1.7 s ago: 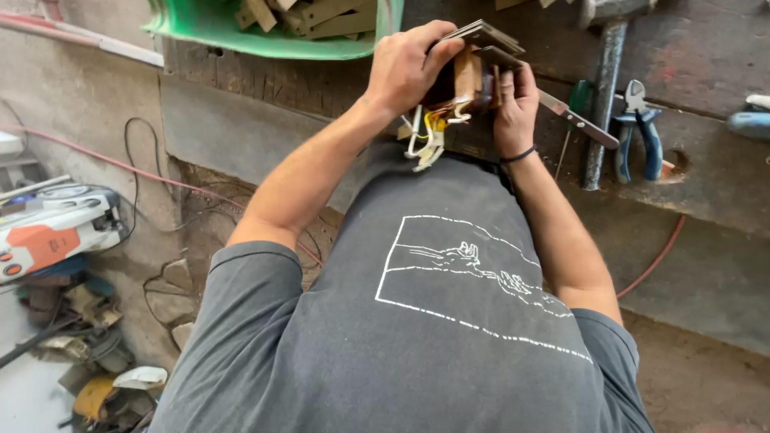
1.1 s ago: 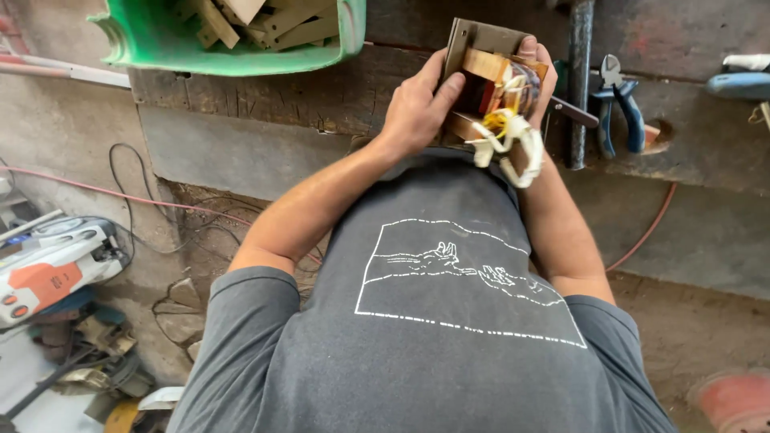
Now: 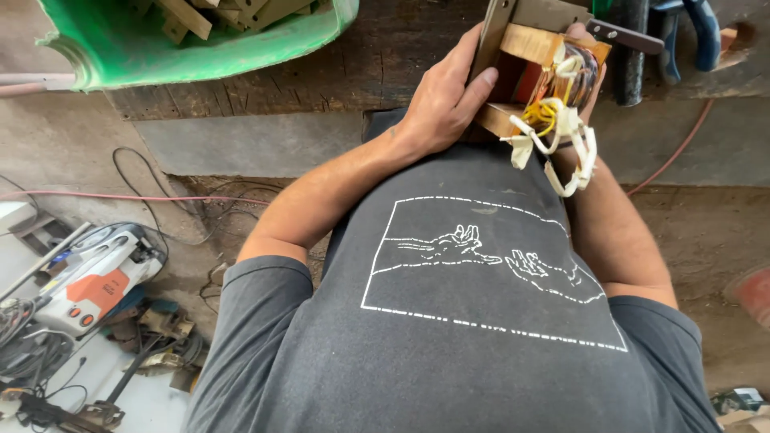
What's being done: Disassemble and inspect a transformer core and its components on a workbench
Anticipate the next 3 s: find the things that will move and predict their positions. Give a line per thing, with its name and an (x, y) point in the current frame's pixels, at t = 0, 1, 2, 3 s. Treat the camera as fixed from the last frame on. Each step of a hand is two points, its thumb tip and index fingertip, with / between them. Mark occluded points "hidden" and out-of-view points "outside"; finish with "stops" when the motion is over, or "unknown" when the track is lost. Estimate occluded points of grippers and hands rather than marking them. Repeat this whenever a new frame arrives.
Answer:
transformer with copper coil, steel laminations and wires: (538, 72) (510, 54) (419, 65) (488, 53)
left hand: (490, 73)/(490, 22) (470, 36)/(467, 0) (376, 73)/(370, 41) (456, 51)/outside
right hand: (566, 6)/(559, 27) (512, 76)/(512, 71) outside (481, 4)/outside

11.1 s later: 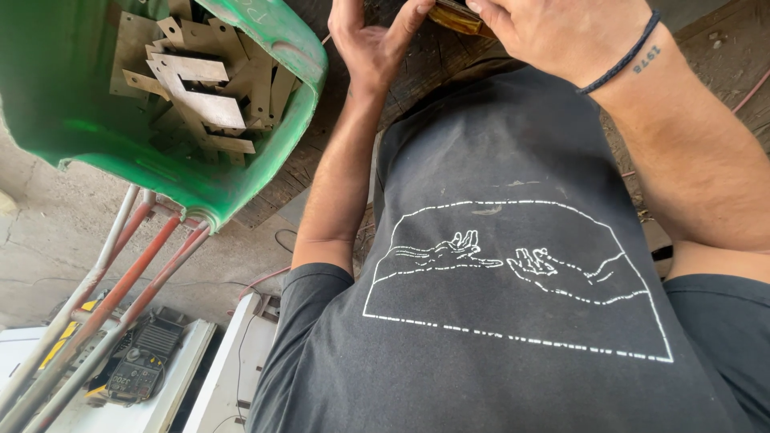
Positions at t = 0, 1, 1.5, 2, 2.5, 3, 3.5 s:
transformer with copper coil, steel laminations and wires: hidden hidden hidden (457, 13) (468, 45) (462, 26) (521, 19)

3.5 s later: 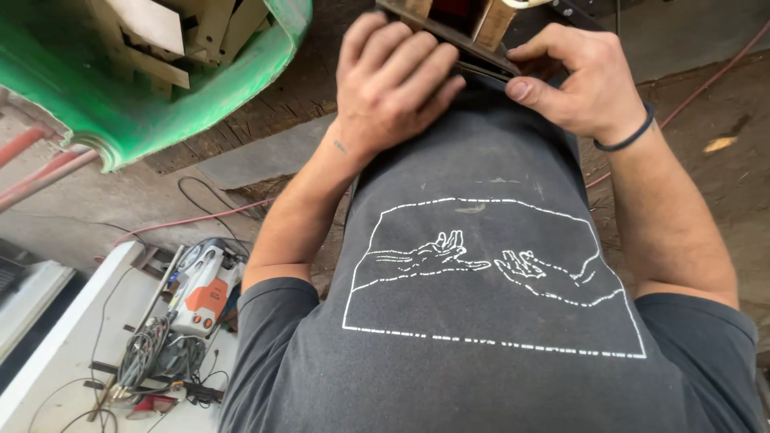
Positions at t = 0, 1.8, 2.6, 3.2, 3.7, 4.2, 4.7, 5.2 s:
transformer with copper coil, steel laminations and wires: (463, 24) (454, 35) (433, 44) (412, 42) (409, 35) (456, 24) (548, 13) (484, 24)
left hand: (461, 71)/(449, 50) (432, 51)/(434, 66) (370, 58)/(386, 30) (383, 66)/(368, 35) (396, 58)/(359, 21) (422, 66)/(390, 14) (496, 66)/(478, 2) (429, 67)/(417, 51)
right hand: (505, 81)/(513, 56) (499, 21)/(502, 37) (471, 30)/(494, 20) outside/(458, 27) outside/(461, 29) (481, 67)/(480, 56) (579, 65)/(604, 59) (509, 53)/(543, 45)

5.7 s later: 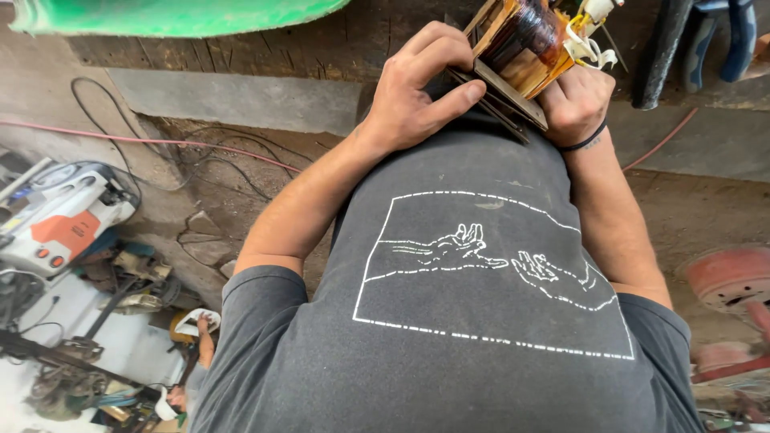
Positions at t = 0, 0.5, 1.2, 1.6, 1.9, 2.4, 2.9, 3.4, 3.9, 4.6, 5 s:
left hand: (481, 82)/(471, 68) (489, 75)/(470, 68) (474, 86)/(462, 75) (481, 81)/(471, 77) (483, 72)/(475, 72) (481, 74)/(465, 69) (463, 92)/(457, 90) (458, 99)/(461, 84) (495, 103)/(463, 89) (508, 92)/(494, 71) (509, 93)/(488, 71)
right hand: (542, 71)/(554, 94) (547, 105)/(553, 97) (532, 117)/(540, 103) (547, 121)/(549, 96) (536, 112)/(543, 84) (540, 111)/(531, 90) (547, 92)/(538, 85) (558, 100)/(556, 100) (535, 120)/(541, 102) (522, 113)/(530, 100) (516, 114)/(531, 103)

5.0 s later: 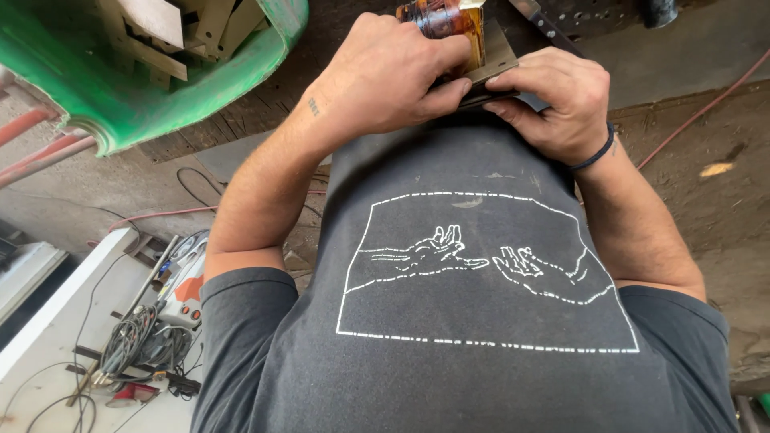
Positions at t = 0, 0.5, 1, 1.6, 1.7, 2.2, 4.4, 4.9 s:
transformer with copper coil, steel laminations and wires: (457, 34) (454, 39) (454, 42) (457, 45) (456, 47) (451, 50) (459, 38) (454, 37)
knife with dark brown handle: (537, 18) (537, 18) outside (538, 63) (537, 63) (515, 68) outside outside
left hand: (465, 82)/(440, 69) (465, 89)/(441, 73) (445, 97)/(434, 82) (427, 91)/(418, 94) (417, 94)/(415, 97) (430, 105)/(416, 92) (399, 103)/(423, 74) (405, 94)/(420, 69)
right hand: (483, 99)/(494, 82) (546, 51)/(543, 50) (630, 18)/(625, 15) (561, 58)/(564, 46) (560, 55)/(562, 46) (549, 43)/(544, 49) unknown

